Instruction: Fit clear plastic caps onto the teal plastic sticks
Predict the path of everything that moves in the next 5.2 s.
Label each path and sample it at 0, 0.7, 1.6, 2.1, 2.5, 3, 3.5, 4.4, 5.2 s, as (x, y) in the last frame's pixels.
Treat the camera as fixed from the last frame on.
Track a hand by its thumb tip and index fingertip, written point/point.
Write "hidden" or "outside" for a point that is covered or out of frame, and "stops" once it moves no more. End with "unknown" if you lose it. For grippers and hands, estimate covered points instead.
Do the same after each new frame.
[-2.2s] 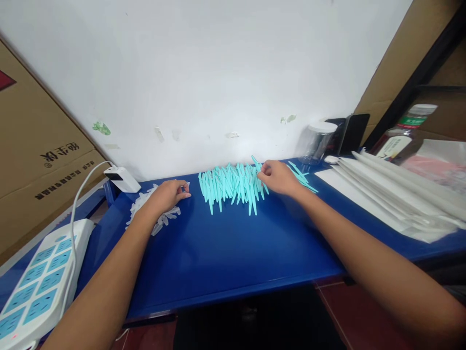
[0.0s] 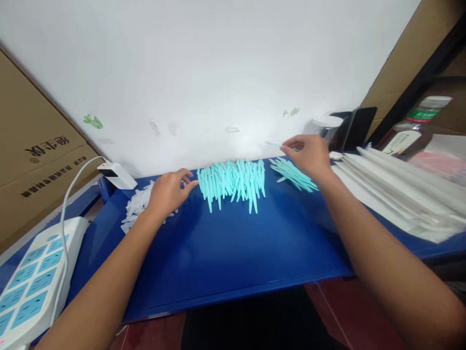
teal plastic stick: hidden (264, 189) (251, 171) (238, 174) (235, 179) (236, 182) hidden hidden hidden
teal plastic stick: hidden hidden hidden hidden hidden hidden hidden (268, 169) (230, 176)
clear plastic cap: hidden hidden (192, 188) (197, 179) (212, 181) (219, 184) hidden hidden hidden
left hand: (199, 182)/(194, 179) (186, 186)/(187, 179) (191, 189)/(190, 191) (199, 182)/(200, 184) (214, 183)/(212, 184) (217, 186)/(216, 184) (198, 189)/(192, 190) (202, 172)/(198, 177) (199, 171)/(199, 171)
right hand: (282, 148)/(281, 147) (262, 185)/(270, 190) (252, 176)/(252, 176) (247, 174)/(245, 177) (242, 178)/(240, 180) (241, 182)/(239, 184) (293, 160)/(292, 161) (269, 173)/(277, 180) (250, 185)/(255, 184)

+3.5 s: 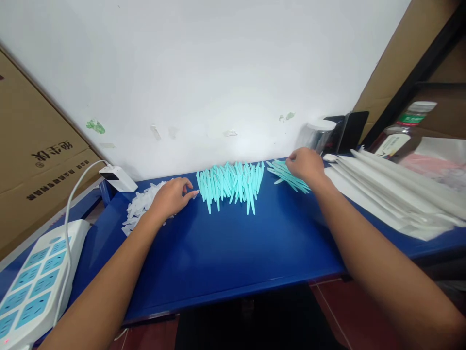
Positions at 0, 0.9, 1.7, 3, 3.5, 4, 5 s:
teal plastic stick: hidden (266, 171) (229, 178) (291, 161) hidden hidden hidden
teal plastic stick: hidden hidden hidden hidden (249, 166) (232, 184) (235, 184)
clear plastic cap: hidden hidden hidden (170, 204) (193, 183) (210, 186) (219, 186)
left hand: (198, 191)/(192, 191) (202, 173)/(198, 179) (199, 173)/(198, 173) (178, 214)/(172, 208) (202, 185)/(197, 187) (214, 190)/(214, 189) (219, 184)/(218, 183)
right hand: (290, 161)/(289, 162) (267, 175)/(274, 182) (248, 186)/(253, 185) (291, 163)/(295, 167) (249, 166)/(251, 172) (240, 184)/(234, 184) (236, 185)/(229, 181)

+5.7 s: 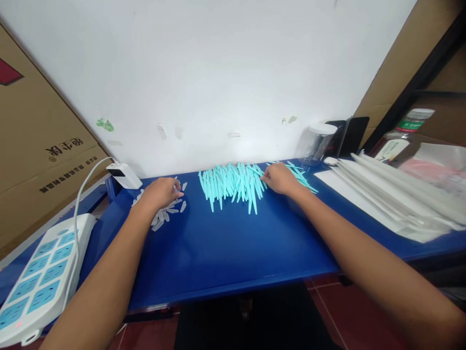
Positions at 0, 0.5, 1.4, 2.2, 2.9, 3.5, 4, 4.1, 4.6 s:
teal plastic stick: hidden hidden (246, 165) (233, 182) hidden hidden hidden hidden hidden
teal plastic stick: hidden hidden (257, 161) (244, 173) (279, 156) (268, 160) (254, 166) (253, 166) (249, 168)
teal plastic stick: hidden hidden hidden hidden (265, 174) (265, 172) (237, 175) (235, 177) (233, 183)
clear plastic cap: hidden (183, 187) (198, 177) (218, 186) hidden hidden hidden hidden hidden
clear plastic cap: hidden hidden hidden hidden hidden hidden (199, 186) (206, 181) (217, 182)
left hand: (183, 193)/(179, 191) (181, 193)/(183, 189) (202, 177)/(199, 178) (218, 187)/(217, 187) (189, 189)/(191, 188) (186, 197)/(177, 198) (205, 188)/(200, 190) (210, 184)/(206, 183) (216, 184)/(213, 182)
right hand: (262, 177)/(265, 181) (260, 178)/(264, 179) (257, 165)/(260, 170) (241, 178)/(248, 189) (281, 161)/(283, 166) (269, 177)/(274, 182) (250, 176)/(258, 185) (248, 176)/(258, 185) (242, 181)/(256, 188)

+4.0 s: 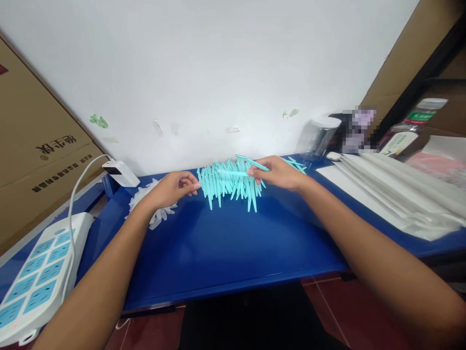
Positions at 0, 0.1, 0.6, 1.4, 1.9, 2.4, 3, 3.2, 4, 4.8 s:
teal plastic stick: (253, 163) (253, 164) (247, 166) (291, 157) (252, 166) (236, 176) (235, 182) (235, 180) hidden hidden
teal plastic stick: (236, 173) (234, 176) (231, 181) hidden hidden hidden hidden hidden hidden hidden
clear plastic cap: (197, 185) (203, 180) (215, 181) hidden hidden hidden hidden hidden hidden hidden
clear plastic cap: hidden hidden hidden hidden (201, 178) (217, 182) (219, 183) (220, 182) hidden hidden
left hand: (203, 187)/(198, 189) (207, 183)/(204, 182) (214, 183)/(211, 180) (182, 185)/(181, 186) (204, 181)/(202, 181) (220, 186)/(216, 185) (219, 184)/(217, 185) (219, 184)/(216, 184) (194, 185)/(187, 184) (178, 191)/(166, 192)
right hand: (249, 174)/(258, 183) (247, 174)/(258, 183) (241, 180)/(256, 187) (292, 158)/(295, 160) (249, 164)/(248, 176) (241, 180)/(242, 179) (243, 183)/(243, 182) (244, 181)/(244, 181) (280, 160)/(280, 160) (258, 179)/(263, 183)

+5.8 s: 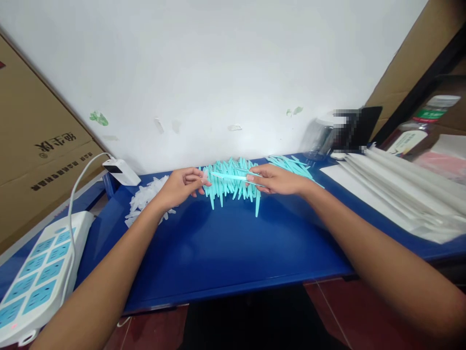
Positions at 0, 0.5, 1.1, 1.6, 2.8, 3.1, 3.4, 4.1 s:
teal plastic stick: hidden hidden hidden hidden hidden (291, 157) (284, 158) (262, 162)
left hand: (210, 181)/(206, 182) (204, 173)/(201, 174) (206, 172)/(204, 179) (207, 172)/(204, 184) (212, 175)/(214, 187) (197, 178)/(191, 183) (187, 180)/(181, 185) (202, 191)/(195, 194)
right hand: (245, 183)/(256, 187) (245, 182)/(249, 191) (246, 181)/(249, 191) (247, 180)/(251, 190) (250, 175)/(254, 186) (287, 161)/(290, 167) (301, 161)/(303, 161) (252, 179)/(254, 175)

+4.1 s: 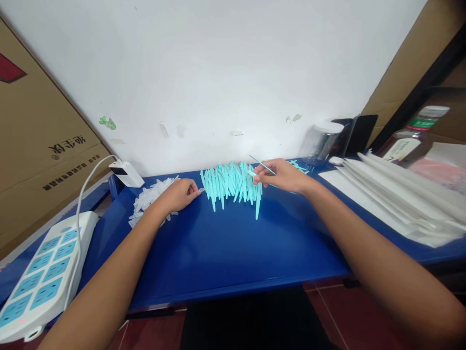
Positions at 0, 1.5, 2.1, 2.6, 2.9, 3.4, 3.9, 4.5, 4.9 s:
teal plastic stick: (254, 175) (237, 196) (237, 200) hidden hidden hidden hidden hidden hidden
teal plastic stick: (263, 165) (249, 187) (247, 185) (291, 159) (261, 167) (256, 170) (238, 181) (241, 182) (260, 171)
clear plastic cap: (199, 192) (225, 195) (230, 200) hidden hidden hidden hidden hidden hidden
clear plastic cap: hidden hidden hidden hidden (179, 189) (195, 186) (216, 182) (224, 183) hidden
left hand: (204, 193)/(197, 195) (228, 197)/(227, 198) (234, 198)/(231, 201) (195, 186)/(189, 188) (183, 193)/(175, 193) (199, 194)/(191, 195) (217, 178)/(214, 180) (222, 184)/(221, 186) (217, 184)/(215, 180)
right hand: (253, 181)/(255, 178) (246, 200)/(244, 200) (241, 202)/(237, 196) (288, 164)/(292, 166) (262, 166)/(263, 178) (258, 174)/(261, 181) (242, 181)/(246, 194) (243, 188)/(239, 188) (258, 173)/(256, 175)

